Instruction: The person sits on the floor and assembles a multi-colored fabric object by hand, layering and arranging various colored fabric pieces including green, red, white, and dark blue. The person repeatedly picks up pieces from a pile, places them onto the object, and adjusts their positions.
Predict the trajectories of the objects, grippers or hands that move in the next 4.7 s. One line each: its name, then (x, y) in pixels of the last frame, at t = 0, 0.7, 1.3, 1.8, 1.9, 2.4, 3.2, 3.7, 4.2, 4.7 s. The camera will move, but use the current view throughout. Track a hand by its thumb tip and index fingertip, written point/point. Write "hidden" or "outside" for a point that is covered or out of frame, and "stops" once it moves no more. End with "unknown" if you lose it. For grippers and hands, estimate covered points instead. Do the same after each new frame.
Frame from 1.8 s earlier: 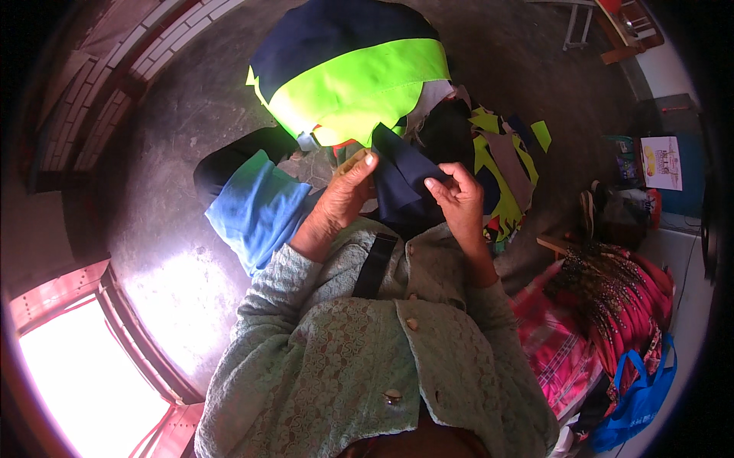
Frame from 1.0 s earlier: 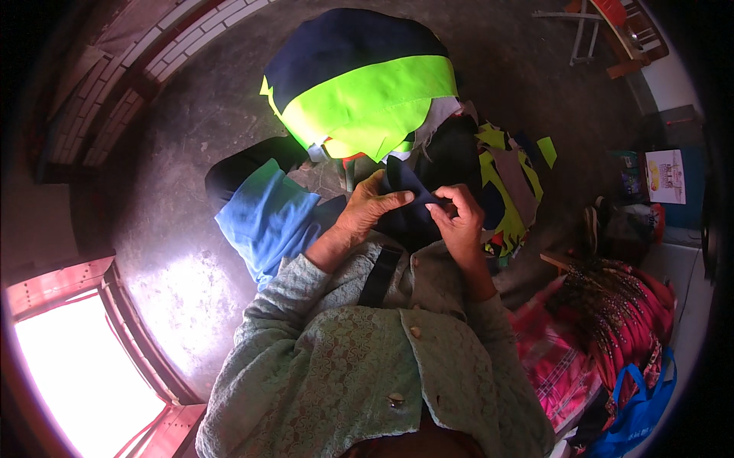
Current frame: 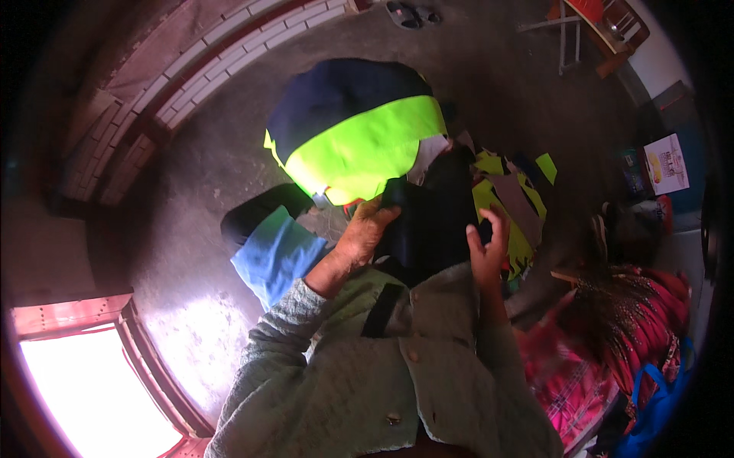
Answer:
large navy fabric piece: (422, 223) (410, 66) outside (332, 86) (331, 88) (331, 49) (343, 83) (340, 93) (346, 93) (346, 93)
left hand: (398, 208)/(405, 197) (395, 7)/(394, 6) outside (274, 78)/(278, 76) (272, 83)/(276, 80) (314, 22)/(318, 23) (298, 66)/(301, 65) (274, 93)/(272, 89) (286, 76)/(276, 65) (347, 97)/(331, 76)
right hand: (472, 228)/(484, 211) (454, 238)/(476, 205) stops

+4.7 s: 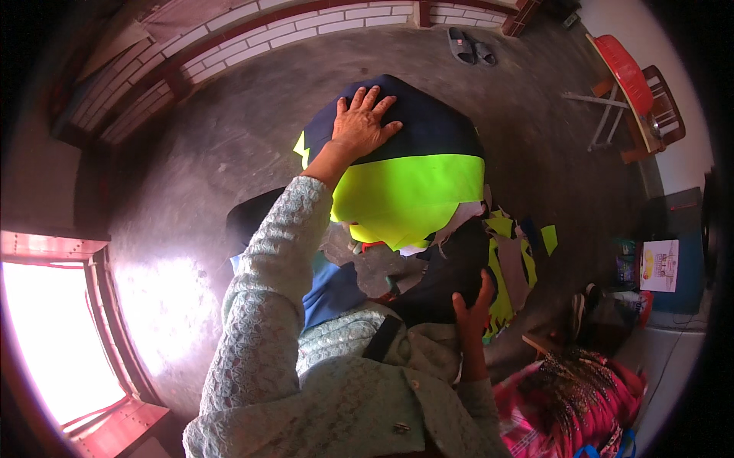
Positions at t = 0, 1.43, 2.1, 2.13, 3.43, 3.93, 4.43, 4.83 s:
neon green fabric scrap: hidden (476, 262) (476, 262) (476, 262) (505, 289) (515, 293) (510, 248) (523, 281)
red fabric scrap: hidden (462, 284) (462, 284) (462, 284) (479, 261) (488, 255) (513, 262) (494, 248)
small blue fabric patch: hidden (481, 289) (481, 289) (481, 289) (482, 287) (492, 281) (509, 279) (504, 262)
left hand: (400, 125)/(390, 95) (437, 204)/(436, 169) (436, 211)/(428, 172) stops
right hand: (458, 295)/(484, 271) (464, 315)/(464, 308) (462, 291)/(478, 280) (461, 290)/(478, 278) (481, 274)/(480, 278) (494, 273)/(493, 275) (511, 274)/(509, 274) (490, 259)/(504, 252)

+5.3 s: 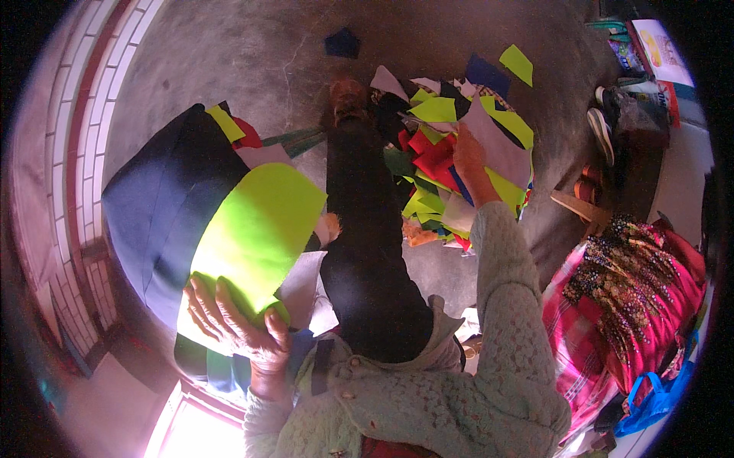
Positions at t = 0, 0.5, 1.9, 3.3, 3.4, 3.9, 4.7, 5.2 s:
pale lavender fabric piece: (499, 147) (501, 146) (549, 187) (410, 335) (389, 350) (398, 333) (387, 334) (377, 355)
neon green fabric scrap: (507, 190) (507, 190) (511, 183) (412, 447) (408, 446) (411, 392) (414, 375) (412, 417)
small navy fabric scrap: hidden hidden (547, 172) (449, 394) (426, 397) (374, 349) (357, 334) (356, 350)
right hand: (457, 145)/(459, 119) (463, 140)/(460, 124) (547, 198)/(558, 182) (469, 408)/(475, 381) (448, 411)/(450, 384) (419, 352)/(413, 316) (405, 338)/(402, 301) (436, 376)/(445, 340)

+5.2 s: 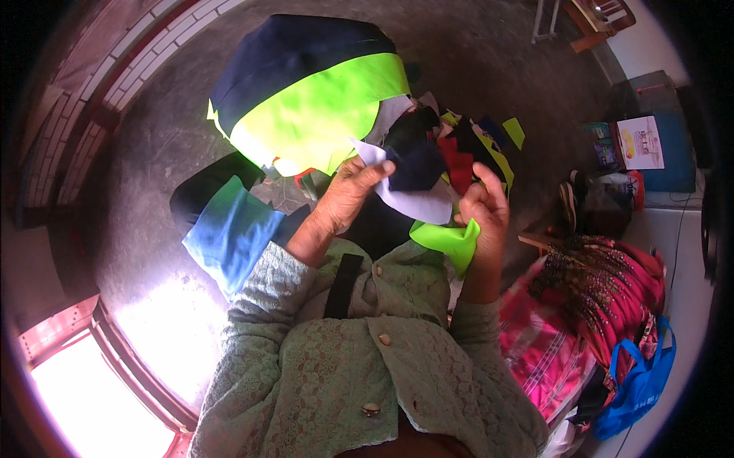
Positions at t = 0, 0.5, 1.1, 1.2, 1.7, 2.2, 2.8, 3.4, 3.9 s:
pale lavender fabric piece: (413, 200) (406, 196) (458, 110) (483, 86) (329, 100) (318, 106) (313, 114) (325, 112) (305, 114)
neon green fabric scrap: (447, 240) (435, 243) (430, 266) stops
small navy fabric scrap: (415, 164) (449, 198) (423, 239) stops
left hand: (387, 166)/(394, 161) (409, 186)/(414, 183) (454, 38)/(448, 59) (468, 1)/(467, 24) (262, 123)/(236, 97) (245, 144)/(233, 117) (253, 153)/(236, 117) (324, 104)/(320, 84) (353, 75)/(355, 75)
right hand: (467, 203)/(475, 171) (441, 196)/(447, 187) (409, 247)/(409, 233) (410, 246)/(411, 234) (411, 246)/(412, 230) (415, 243)/(417, 222) stops

